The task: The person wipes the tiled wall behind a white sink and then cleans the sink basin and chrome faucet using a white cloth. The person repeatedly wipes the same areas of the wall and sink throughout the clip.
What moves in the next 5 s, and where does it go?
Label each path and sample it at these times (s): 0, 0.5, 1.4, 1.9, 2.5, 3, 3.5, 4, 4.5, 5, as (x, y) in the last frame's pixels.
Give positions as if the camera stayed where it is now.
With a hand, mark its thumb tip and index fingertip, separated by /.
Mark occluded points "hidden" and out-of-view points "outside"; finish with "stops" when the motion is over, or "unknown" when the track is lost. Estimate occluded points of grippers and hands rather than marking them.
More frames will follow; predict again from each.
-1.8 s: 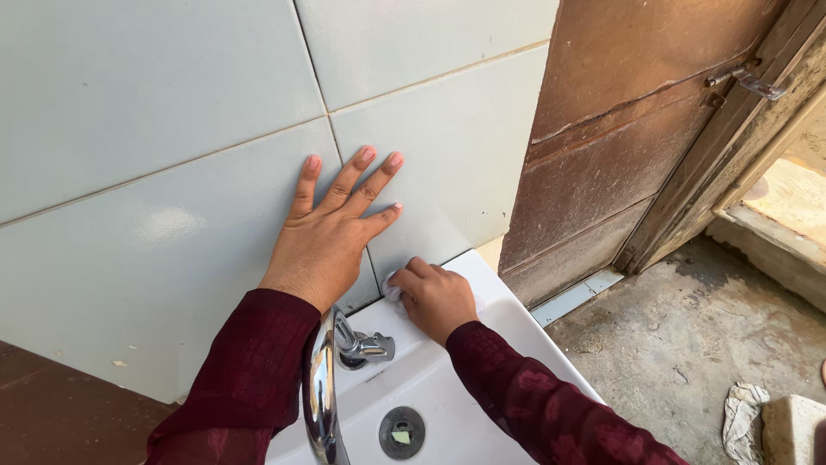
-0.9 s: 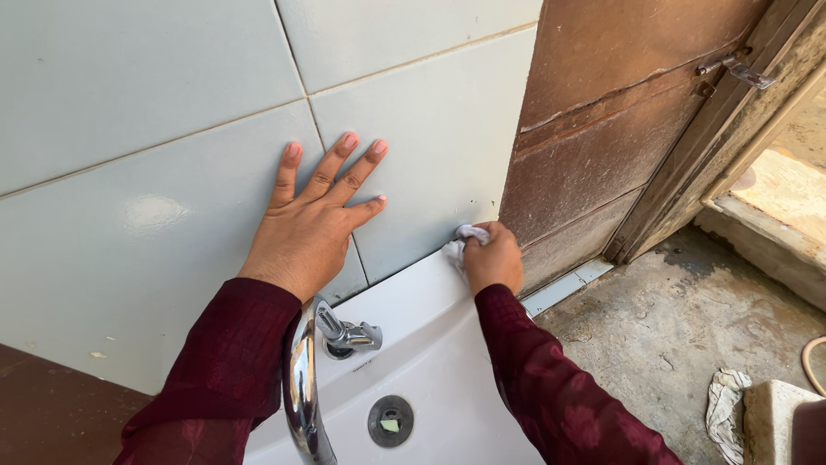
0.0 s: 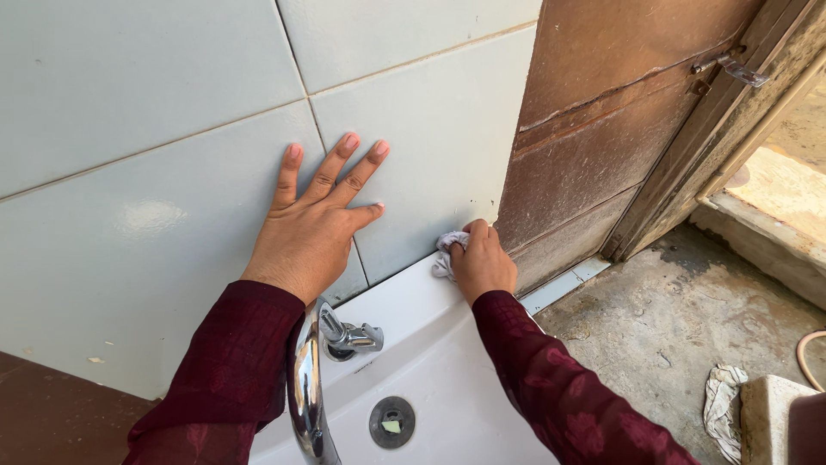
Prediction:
white cloth: (448, 249) (402, 278) (416, 265) (404, 255) (386, 231) (380, 250) (351, 265) (330, 223) (359, 309) (327, 248)
left hand: (335, 221)/(376, 219) (345, 231)/(376, 221) (339, 224)/(372, 227) (341, 228)/(371, 229) (324, 214)/(386, 175) (316, 214)/(379, 174) (311, 210)/(329, 125) (245, 209)/(314, 151) (238, 220)/(316, 156) (270, 217)/(321, 159)
right hand: (456, 244)/(465, 236) (404, 277)/(418, 259) (417, 264)/(422, 250) (389, 264)/(413, 242) (389, 245)/(385, 223) (382, 256)/(374, 240) (362, 279)/(350, 262) (334, 234)/(325, 215) (371, 310)/(353, 299) (330, 257)/(318, 240)

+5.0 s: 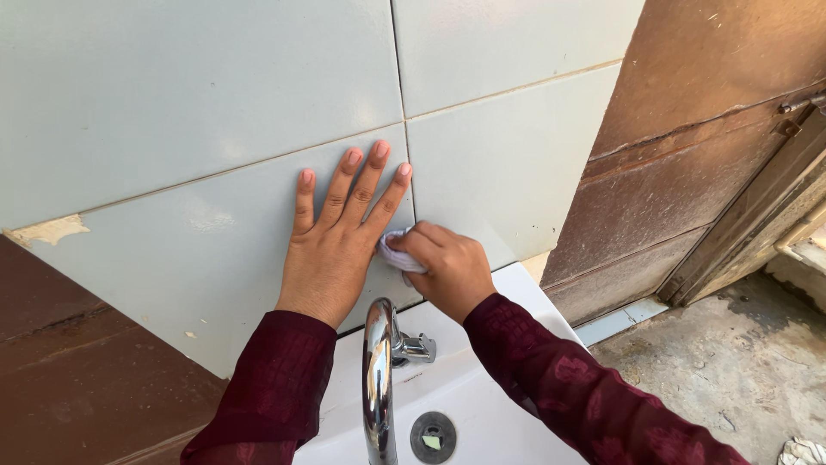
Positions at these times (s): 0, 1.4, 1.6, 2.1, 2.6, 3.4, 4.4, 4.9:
white cloth: (399, 254) (411, 313) (413, 251) (387, 280) (359, 221) (364, 272) (292, 253) (191, 294)
left hand: (350, 220)/(407, 172) (339, 245)/(413, 192) (351, 257)/(410, 201) (356, 254)/(393, 206) (292, 249)/(329, 203) (310, 250)/(312, 229) (291, 222)/(292, 171) (299, 248)/(318, 206)
right hand: (399, 263)/(392, 246) (426, 309)/(415, 306) (414, 254)/(409, 242) (405, 289)/(388, 281) (366, 225)/(353, 206) (343, 273)/(334, 255) (303, 194)/(275, 188) (346, 218)/(353, 219)

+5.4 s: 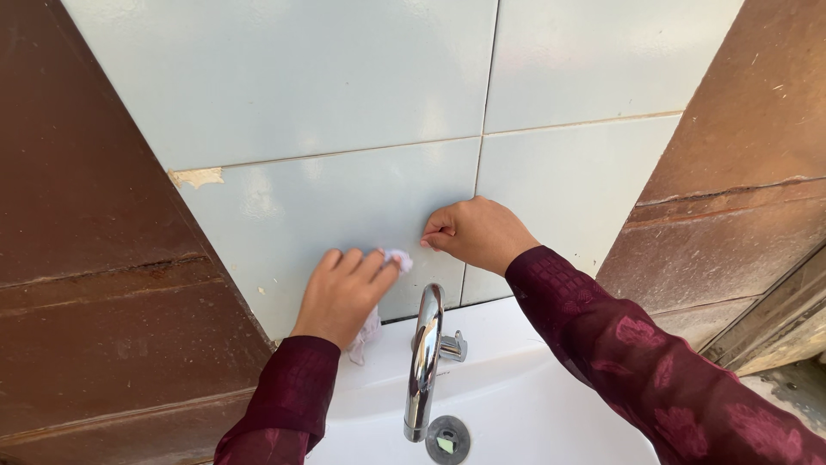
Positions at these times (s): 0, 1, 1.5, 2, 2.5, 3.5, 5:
white cloth: (382, 282) (377, 285) (370, 261) (380, 292) (323, 335) (308, 330) (277, 272)
left hand: (376, 279)/(395, 261) (368, 287)/(382, 267) (373, 279)/(387, 260) (365, 297)/(378, 281) (387, 316)/(390, 310) (368, 311)/(377, 297) (271, 246)/(273, 240)
right hand: (428, 242)/(432, 243) (421, 240)/(434, 256) (398, 260)/(415, 283) (405, 279)/(393, 260) (419, 279)/(389, 254) (413, 282)/(378, 256) (355, 265)/(326, 264)

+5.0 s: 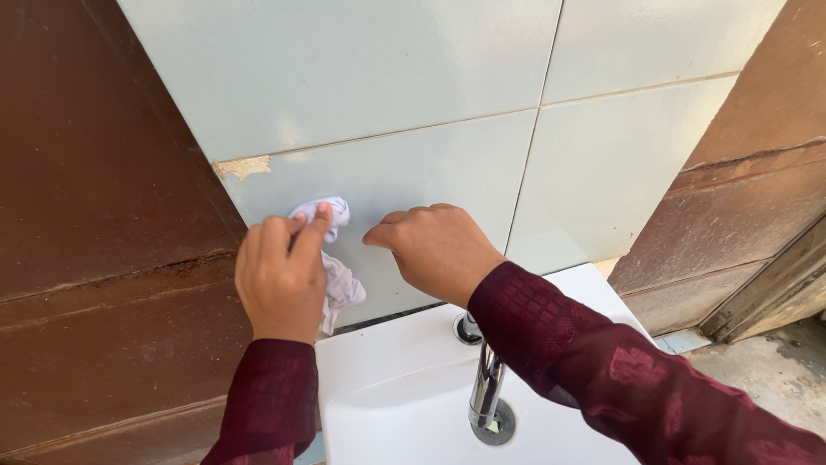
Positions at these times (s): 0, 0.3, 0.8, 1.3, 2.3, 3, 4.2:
white cloth: (329, 252) (356, 299) (314, 235) (354, 328) (343, 334) (381, 284) (338, 326)
left hand: (321, 225)/(323, 219) (351, 307)/(364, 286) (293, 196)/(298, 193) (349, 328)/(358, 314) (333, 324)/(341, 316) (376, 294)/(385, 280) (400, 290)/(409, 276)
right hand: (409, 242)/(376, 243) (427, 258)/(396, 255) (411, 272)/(365, 259) (407, 277)/(374, 266) (406, 280)/(382, 276) (436, 269)/(415, 268) (434, 231)/(419, 238)

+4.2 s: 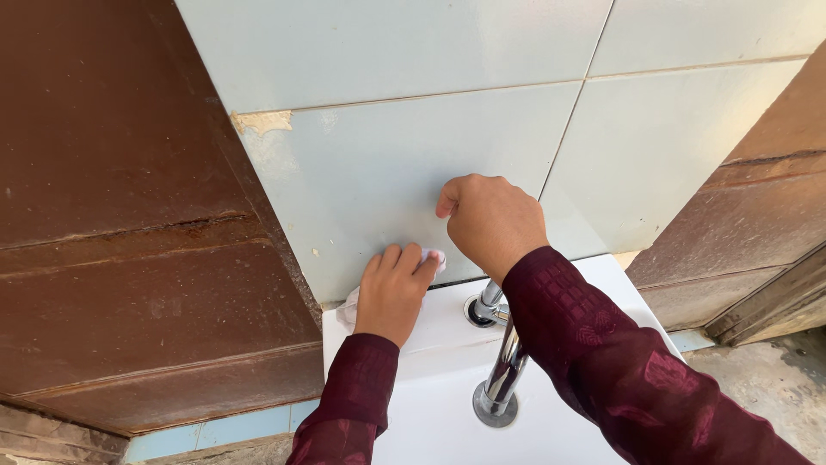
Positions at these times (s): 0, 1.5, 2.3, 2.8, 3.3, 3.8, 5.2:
white cloth: (354, 304) (359, 311) (368, 328) (380, 361) (429, 306) (395, 370) (412, 304)
left hand: (421, 270)/(431, 257) (422, 316)/(436, 306) (450, 322)/(455, 308) (440, 298)/(439, 288) (425, 311)/(421, 294) (370, 337)/(359, 325) (409, 314)/(406, 298)
right hand: (465, 211)/(448, 217) (523, 225)/(496, 223) (505, 305)/(503, 302) (493, 311)/(489, 304) (488, 315)/(488, 309) (491, 314)/(492, 313) (500, 303)/(502, 303)

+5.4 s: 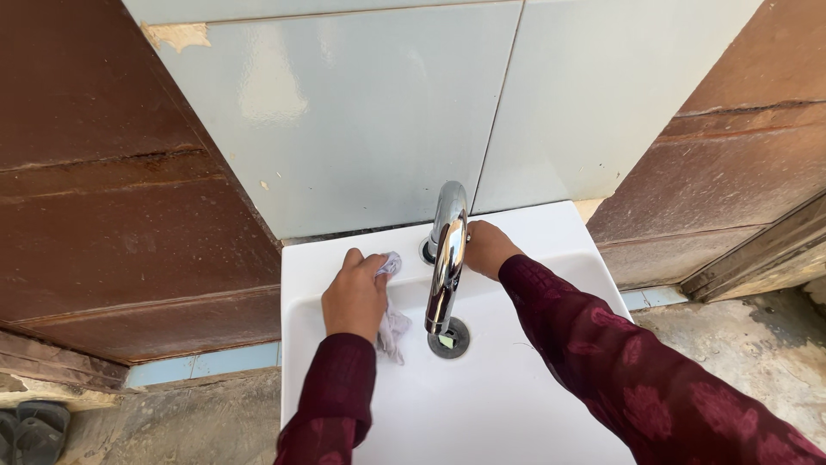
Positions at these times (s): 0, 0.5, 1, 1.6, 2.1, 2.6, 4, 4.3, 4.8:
white cloth: (391, 304) (363, 252) (411, 272) (417, 271) (405, 274) (391, 293) (411, 258) (374, 306) (361, 284)
left hand: (381, 275)/(381, 264) (364, 249)/(365, 238) (407, 257)/(406, 248) (408, 275)/(407, 265) (394, 245)/(391, 238) (371, 255)/(365, 245) (403, 267)/(401, 258) (353, 266)/(347, 256) (356, 275)/(354, 266)
right hand: (459, 253)/(464, 254) (439, 261)/(455, 252) (460, 253)/(465, 246) (457, 254)/(463, 252) (459, 257)/(465, 254) (461, 259)/(466, 252) (429, 267)/(447, 253) (461, 269)/(478, 256) (428, 300)/(410, 269)

